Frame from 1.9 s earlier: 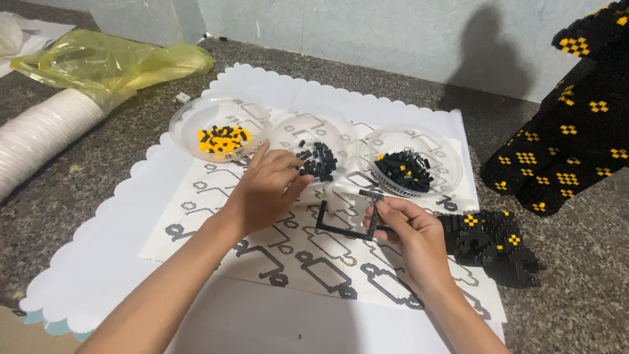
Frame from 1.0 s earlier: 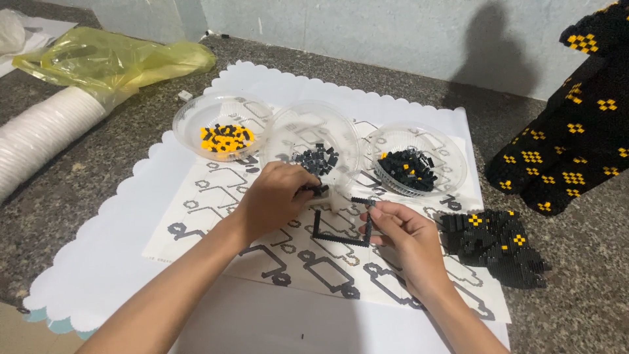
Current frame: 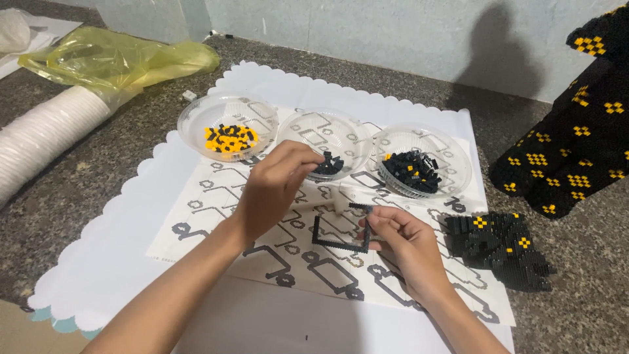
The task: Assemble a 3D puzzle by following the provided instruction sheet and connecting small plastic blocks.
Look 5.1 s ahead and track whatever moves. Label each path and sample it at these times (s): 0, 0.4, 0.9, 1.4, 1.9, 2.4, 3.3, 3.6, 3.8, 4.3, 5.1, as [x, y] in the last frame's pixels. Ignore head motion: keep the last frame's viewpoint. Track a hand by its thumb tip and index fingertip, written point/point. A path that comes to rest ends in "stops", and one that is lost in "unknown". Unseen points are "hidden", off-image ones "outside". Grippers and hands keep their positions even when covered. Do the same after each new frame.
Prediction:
left hand: [312, 166]/[319, 159] [338, 199]/[340, 191] [340, 208]/[343, 196] [339, 211]/[345, 195] [342, 215]/[347, 203] [340, 216]/[347, 202] [343, 218]/[349, 206] [345, 219]/[353, 209] [344, 216]/[350, 209] [349, 223]/[354, 213] [349, 221]/[352, 214]

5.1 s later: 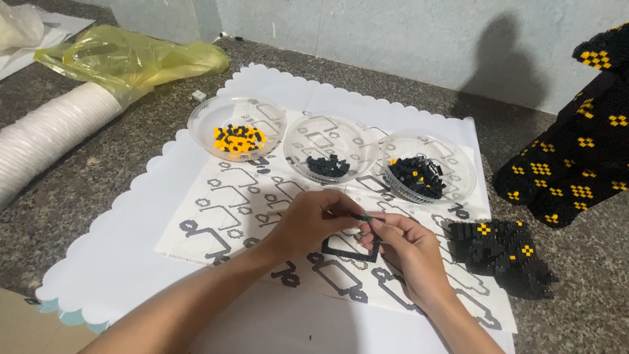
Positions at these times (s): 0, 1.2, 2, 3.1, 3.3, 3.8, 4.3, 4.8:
small white plastic hammer: hidden hidden hidden hidden [339, 200] [351, 199] [356, 205] [355, 205]
left hand: [359, 223]/[361, 216] [359, 223]/[354, 217] [360, 224]/[356, 220] [349, 214]/[343, 211] [327, 207]/[322, 196] [342, 202]/[348, 202] [347, 209]/[352, 205] [349, 211]/[353, 214]
right hand: [374, 224]/[365, 218] [376, 222]/[366, 223] [374, 223]/[365, 222] [368, 230]/[365, 220] [367, 233]/[366, 221] [350, 255]/[364, 212] [351, 252]/[362, 220] [350, 270]/[359, 218]

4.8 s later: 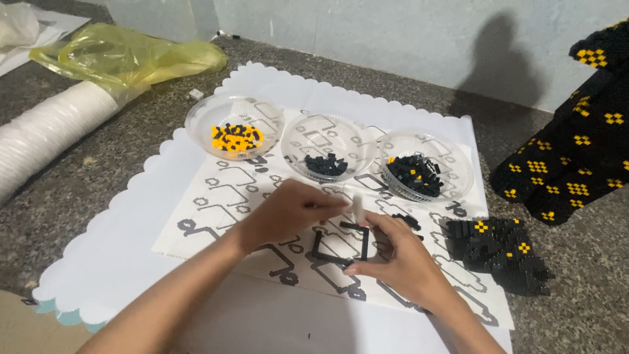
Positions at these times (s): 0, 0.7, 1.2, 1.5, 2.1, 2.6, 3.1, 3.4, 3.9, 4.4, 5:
small white plastic hammer: [352, 206] [352, 212] [353, 198] [342, 209] [354, 217] [359, 206] [360, 217] [362, 221] [355, 207] [358, 213] [348, 206]
left hand: [345, 211]/[350, 215] [345, 216]/[347, 221] [346, 206]/[353, 196] [335, 212]/[339, 209] [351, 220]/[355, 220] [352, 214]/[361, 204] [350, 225]/[357, 218] [356, 224]/[360, 224] [346, 211]/[351, 203] [347, 218]/[353, 211] [339, 212]/[338, 209]
right hand: [346, 271]/[356, 218] [346, 272]/[358, 205] [346, 272]/[360, 209] [344, 271]/[358, 207] [345, 272]/[359, 209] [343, 273]/[358, 224] [344, 273]/[369, 199] [344, 273]/[370, 200] [345, 273]/[366, 203] stops

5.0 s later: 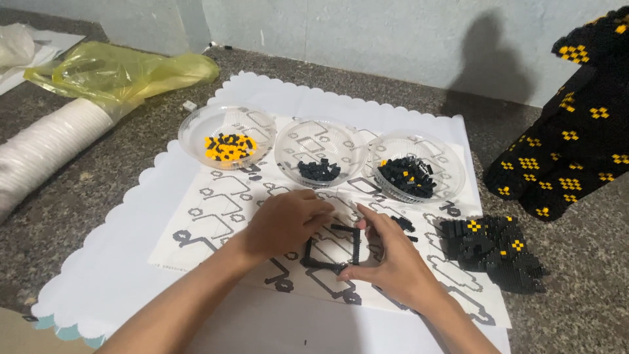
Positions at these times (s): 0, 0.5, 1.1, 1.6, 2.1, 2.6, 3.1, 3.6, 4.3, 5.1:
black block frame: [332, 255] [331, 253] [332, 250] [335, 250] [335, 250] [337, 256] [339, 256] [348, 258] [362, 259] [357, 259]
left hand: [331, 215]/[330, 213] [333, 216]/[337, 215] [338, 228]/[339, 219] [339, 228]/[341, 216] [339, 227]/[342, 217] [336, 234]/[340, 221] [340, 230]/[342, 221] [345, 232]/[349, 224] [364, 234]/[365, 228] [362, 234]/[361, 227]
right hand: [339, 275]/[357, 206] [337, 276]/[351, 207] [349, 257]/[353, 211] [361, 234]/[356, 212] [361, 232]/[357, 213] [361, 232]/[355, 220] [368, 234]/[359, 221] [375, 237]/[366, 224] [386, 237]/[380, 224] [384, 237]/[375, 228]

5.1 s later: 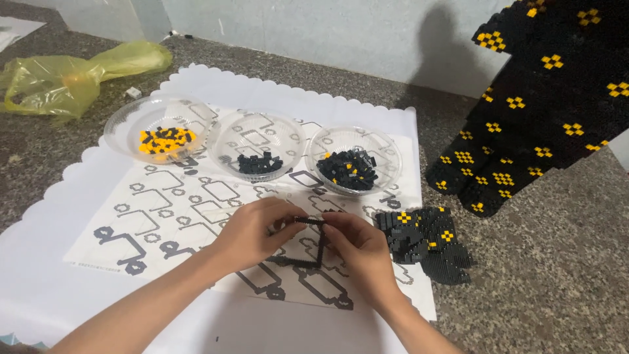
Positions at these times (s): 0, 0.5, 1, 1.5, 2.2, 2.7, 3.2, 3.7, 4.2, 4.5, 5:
black block frame: [300, 251] [297, 249] [296, 247] [297, 246] [304, 242] [307, 245] [298, 253] [306, 259] [303, 259] [284, 273] [284, 273]
large black and yellow block figure: [539, 103] [539, 103] [539, 103] [539, 103] [539, 103] [539, 103] [539, 103] [539, 103] [539, 103] [526, 104] [543, 101]
left hand: [304, 225]/[305, 218] [302, 225]/[302, 218] [302, 224]/[303, 216] [302, 223]/[303, 215] [248, 165]/[249, 167] [285, 151]/[286, 152] [300, 206]/[290, 224] [313, 224]/[317, 228] [315, 227]/[318, 226] stops
right hand: [328, 229]/[322, 220] [328, 228]/[321, 220] [329, 228]/[322, 216] [333, 226]/[324, 214] [342, 224]/[333, 212] [342, 225]/[333, 216] [331, 235]/[321, 226] [325, 244]/[319, 230] [514, 193]/[563, 188] [467, 179]/[497, 165] [490, 177]/[523, 172]

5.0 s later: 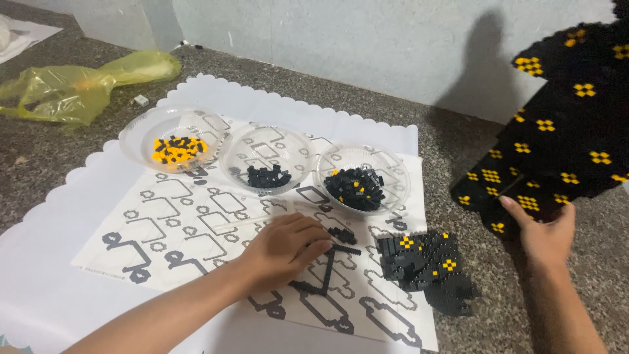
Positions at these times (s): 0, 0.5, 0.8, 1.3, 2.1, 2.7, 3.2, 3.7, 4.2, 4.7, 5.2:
black block frame: [316, 275] [316, 275] [316, 275] [316, 275] [316, 275] [316, 275] [301, 278] [310, 275] [308, 284] [308, 288] [304, 283]
large black and yellow block figure: [565, 126] [588, 148] [595, 151] [514, 104] stops
left hand: [327, 243]/[330, 241] outside/[375, 339] outside outside/[378, 353] [328, 252]/[314, 267] [310, 233]/[309, 228] [310, 247]/[315, 237] [284, 186]/[294, 185] [276, 178]/[271, 187] [273, 173]/[289, 180] [287, 173]/[257, 176]
right hand: [506, 198]/[541, 195] [549, 194]/[589, 182] [559, 198]/[599, 191] [504, 223]/[511, 213] [352, 265]/[345, 224] [350, 259]/[340, 233] [352, 259]/[346, 229] [351, 253]/[347, 230] [327, 267]/[322, 251] [329, 265]/[324, 252] [333, 262]/[318, 248]

